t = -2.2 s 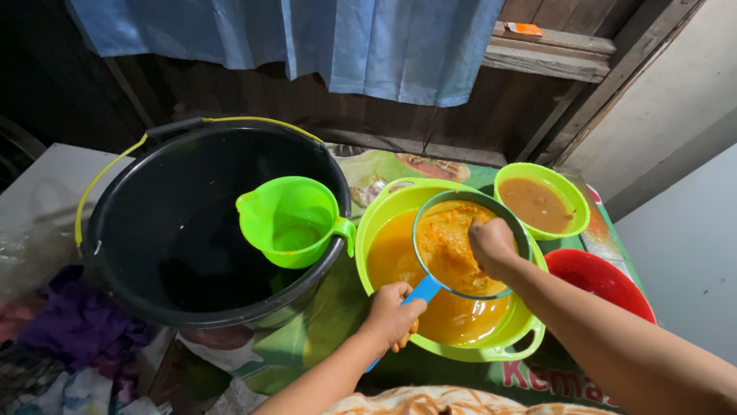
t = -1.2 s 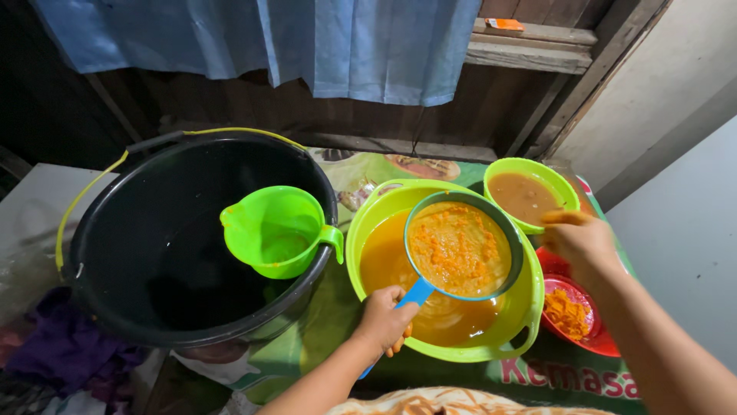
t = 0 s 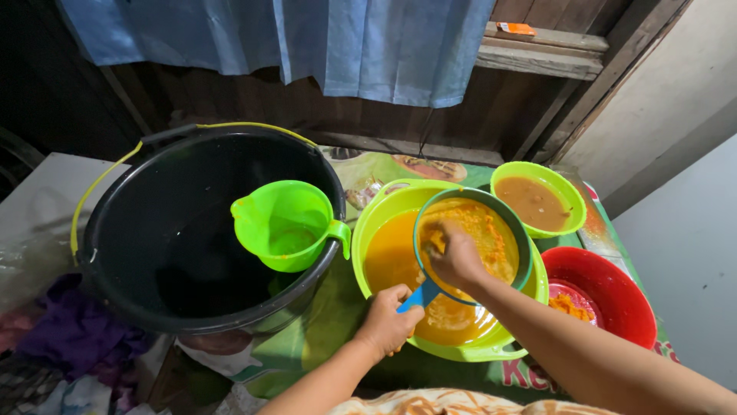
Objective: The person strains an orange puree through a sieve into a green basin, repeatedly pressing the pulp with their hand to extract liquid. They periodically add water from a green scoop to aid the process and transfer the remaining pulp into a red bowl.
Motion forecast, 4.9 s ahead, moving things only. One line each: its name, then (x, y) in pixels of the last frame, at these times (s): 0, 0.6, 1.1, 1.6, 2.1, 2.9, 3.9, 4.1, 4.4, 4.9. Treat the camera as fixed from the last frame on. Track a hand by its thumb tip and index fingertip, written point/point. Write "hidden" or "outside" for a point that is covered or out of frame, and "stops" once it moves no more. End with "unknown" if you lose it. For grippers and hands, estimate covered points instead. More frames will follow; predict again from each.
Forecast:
right hand: (428, 243)/(430, 230) (485, 270)/(478, 262) (476, 276)/(469, 265) (469, 274)/(459, 273) (445, 280)/(448, 274) (480, 272)/(473, 263) (493, 224)/(484, 221) (489, 207)/(496, 227) (488, 192)/(494, 225) (483, 200)/(482, 226)

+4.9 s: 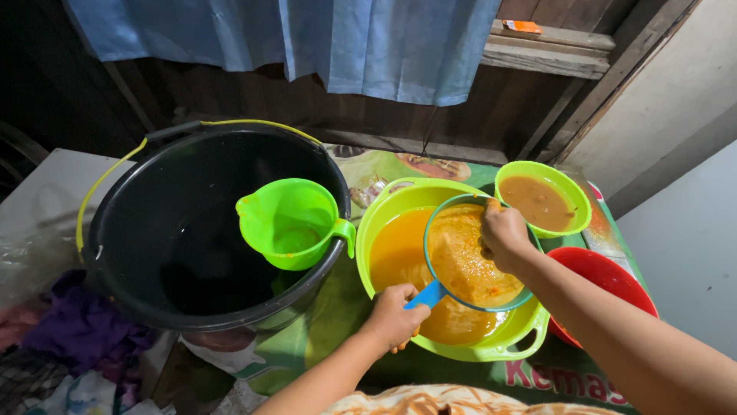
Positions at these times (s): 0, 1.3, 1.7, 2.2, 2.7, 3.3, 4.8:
right hand: (488, 198)/(487, 224) (472, 255)/(465, 249) (460, 272)/(455, 266) (451, 283)/(452, 278) (449, 282)/(445, 274) (479, 278)/(475, 274) (450, 216)/(456, 210)

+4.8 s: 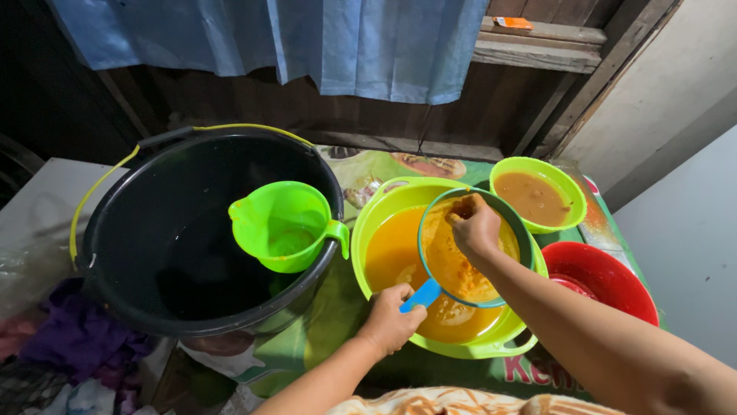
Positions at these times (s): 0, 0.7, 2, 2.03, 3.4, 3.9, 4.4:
green sieve with blue handle: (476, 248) (479, 247) (478, 248) (478, 248) (479, 249) (487, 255) (488, 238)
handful of orange pulp: hidden hidden (513, 230) (513, 231) (484, 257) (597, 294) (568, 308)
left hand: (423, 307)/(415, 310) (426, 306)/(420, 309) (425, 307)/(421, 310) (425, 307)/(421, 309) (424, 307)/(424, 308) (427, 308)/(423, 312) (436, 299)/(431, 305)
right hand: (450, 214)/(456, 208) (474, 286)/(472, 269) (518, 214)/(507, 212) (517, 214)/(506, 212) (477, 238)/(475, 251) (641, 266)/(632, 263) (599, 295)/(598, 286)

